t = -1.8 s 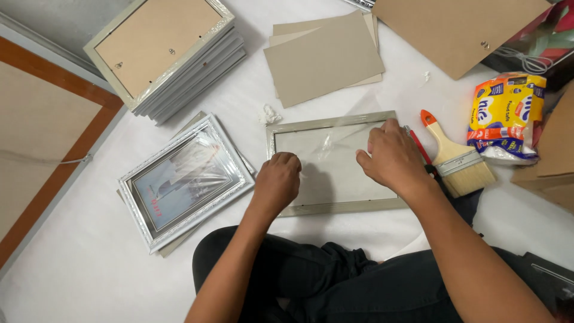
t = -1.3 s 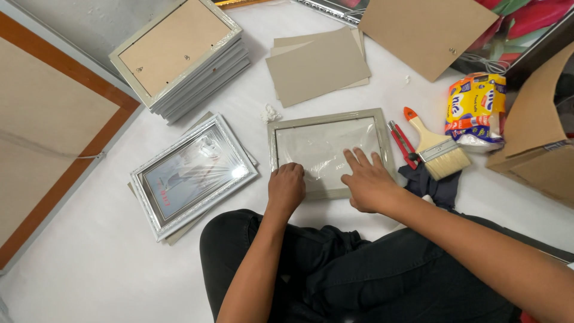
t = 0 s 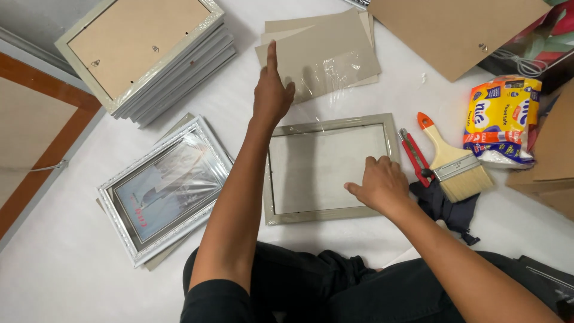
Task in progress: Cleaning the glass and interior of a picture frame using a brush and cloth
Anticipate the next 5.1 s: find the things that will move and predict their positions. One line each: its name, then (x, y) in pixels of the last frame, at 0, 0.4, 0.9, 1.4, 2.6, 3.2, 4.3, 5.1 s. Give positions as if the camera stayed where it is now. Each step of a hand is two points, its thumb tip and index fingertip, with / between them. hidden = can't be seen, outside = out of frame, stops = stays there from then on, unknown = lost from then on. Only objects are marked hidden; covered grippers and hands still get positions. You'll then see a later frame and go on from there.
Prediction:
paintbrush with orange-tipped handle: (452, 161) (452, 161) (452, 161) (452, 161) (381, 169) (383, 181) (308, 164) (332, 178)
pale grey paper sheet: (330, 170) (333, 166) (337, 147) (286, 74) (261, 91) stops
left hand: (289, 88)/(270, 42) (321, 181)/(292, 139) (305, 156)/(283, 168) (261, 134)/(261, 137) (280, 148)/(278, 156) (281, 157)/(275, 162) stops
right hand: (349, 185)/(373, 171) (347, 196)/(372, 158) (390, 159)/(386, 133) (427, 129)/(436, 115) (375, 170)/(379, 158) (380, 182)/(397, 175) (320, 170)/(315, 162) (344, 172)/(341, 167)

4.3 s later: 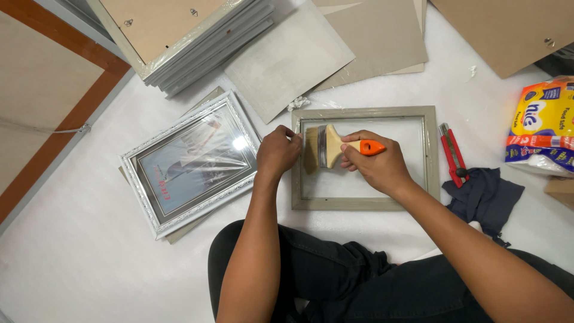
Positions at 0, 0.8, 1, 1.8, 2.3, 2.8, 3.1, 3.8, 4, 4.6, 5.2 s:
paintbrush with orange-tipped handle: (335, 146) (362, 163) (347, 143) (423, 151) (335, 176) (400, 173) (422, 177) (430, 139) (363, 162) (345, 181) (337, 158)
right hand: (347, 154)/(341, 144) (373, 158)/(369, 152) (359, 142)/(354, 136) (433, 134)/(438, 138) (347, 177)/(340, 167) (405, 162)/(405, 163) (421, 159)/(430, 167) (448, 121)/(448, 129) (386, 155)/(381, 150) (368, 174)/(357, 169) (356, 149)/(349, 145)

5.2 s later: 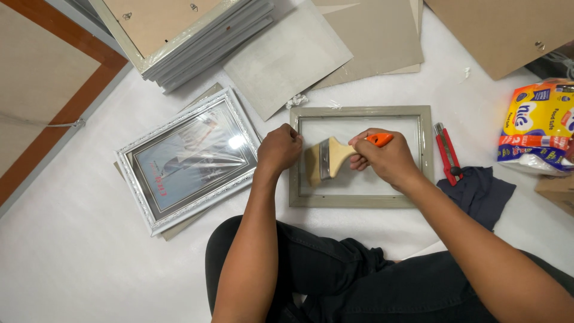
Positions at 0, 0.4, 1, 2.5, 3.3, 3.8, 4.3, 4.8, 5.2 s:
paintbrush with orange-tipped handle: (339, 155) (431, 120) (420, 148) (465, 152) (477, 153) stops
crumpled white tissue: (298, 100) (298, 100) (298, 100) (298, 100) (316, 100) (389, 150) (373, 141) (360, 122) (362, 128)
left hand: (298, 139)/(295, 141) (300, 135)/(293, 139) (303, 134)/(293, 140) (288, 129)/(283, 113) (304, 115)/(306, 113) (344, 148)/(342, 164) (368, 149)/(362, 139) (348, 121)/(352, 124) (361, 130)/(366, 132)
right hand: (357, 147)/(349, 143) (436, 116)/(439, 121) (432, 132)/(431, 140) (460, 136)/(487, 115) (407, 133)/(409, 120) (394, 166)/(390, 165) (392, 151)/(382, 153) (392, 125)/(409, 121) (374, 132)/(371, 127)

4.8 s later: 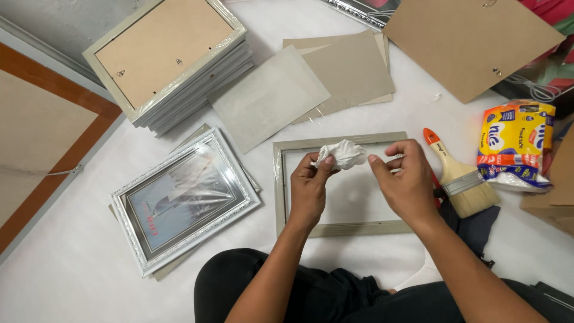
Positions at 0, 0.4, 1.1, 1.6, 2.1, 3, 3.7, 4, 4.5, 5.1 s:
crumpled white tissue: (342, 155) (344, 160) (351, 168) (343, 177) (346, 171) (354, 167) (348, 179) (350, 175) (350, 171) (370, 172)
left hand: (330, 156)/(334, 158) (343, 163)/(348, 164) (361, 185)/(335, 153) (343, 175)/(336, 157) (346, 173)/(343, 161) (350, 174)/(350, 162) (336, 160)/(343, 160) (340, 163)/(348, 167) (346, 170)/(353, 171) (274, 158)/(263, 150)
right hand: (373, 156)/(388, 151) (355, 164)/(352, 160) (367, 163)/(362, 160) (346, 180)/(347, 176) (350, 171)/(349, 167) (354, 176)/(351, 173) (352, 189)/(349, 179) (355, 177)/(352, 170) (353, 172)/(357, 157) (375, 179)/(374, 179)

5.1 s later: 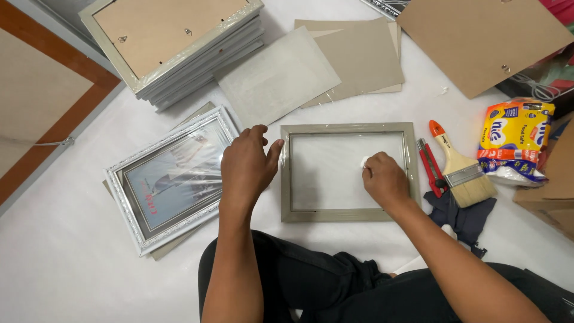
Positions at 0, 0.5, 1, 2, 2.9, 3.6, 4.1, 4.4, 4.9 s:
crumpled white tissue: (365, 162) (374, 156) (402, 140) hidden (305, 147) (362, 139) (390, 137) (310, 149) (387, 147)
left hand: (278, 141)/(264, 133) (289, 153)/(283, 146) (290, 155)/(282, 148) (293, 157)/(284, 146) (291, 154)/(284, 148) (293, 159)/(284, 147) stops
right hand: (369, 170)/(368, 170) (366, 174)/(377, 157) (383, 158)/(406, 138) (305, 172)/(304, 146) (303, 179)/(301, 149) (367, 173)/(361, 143) (382, 162)/(388, 142) (308, 182)/(306, 154) (389, 176)/(385, 151)

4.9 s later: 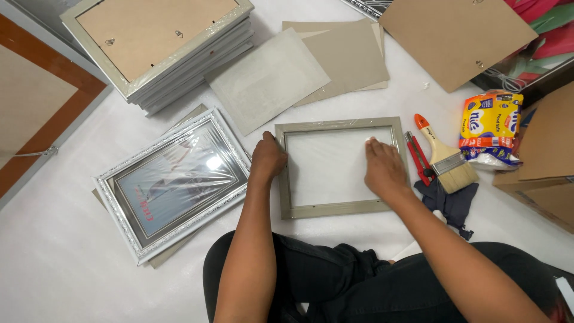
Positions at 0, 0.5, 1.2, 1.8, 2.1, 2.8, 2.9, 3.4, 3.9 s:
crumpled white tissue: (370, 140) (334, 147) (379, 147) (364, 149) (356, 151) (290, 160) (291, 160) (359, 163) (361, 158)
left hand: (283, 156)/(273, 145) (281, 151)/(271, 145) (282, 154)/(269, 142) (282, 152)/(269, 142) (284, 153)/(268, 141) (280, 149)/(267, 140) (282, 150)/(267, 140) (280, 146)/(263, 139) (366, 192)/(364, 162)
right hand: (374, 167)/(369, 144) (324, 176)/(328, 148) (378, 178)/(385, 145) (290, 195)/(288, 158) (352, 185)/(360, 150) (283, 196)/(285, 163) (288, 198)/(288, 162) (370, 183)/(363, 153) (385, 154)/(370, 139)

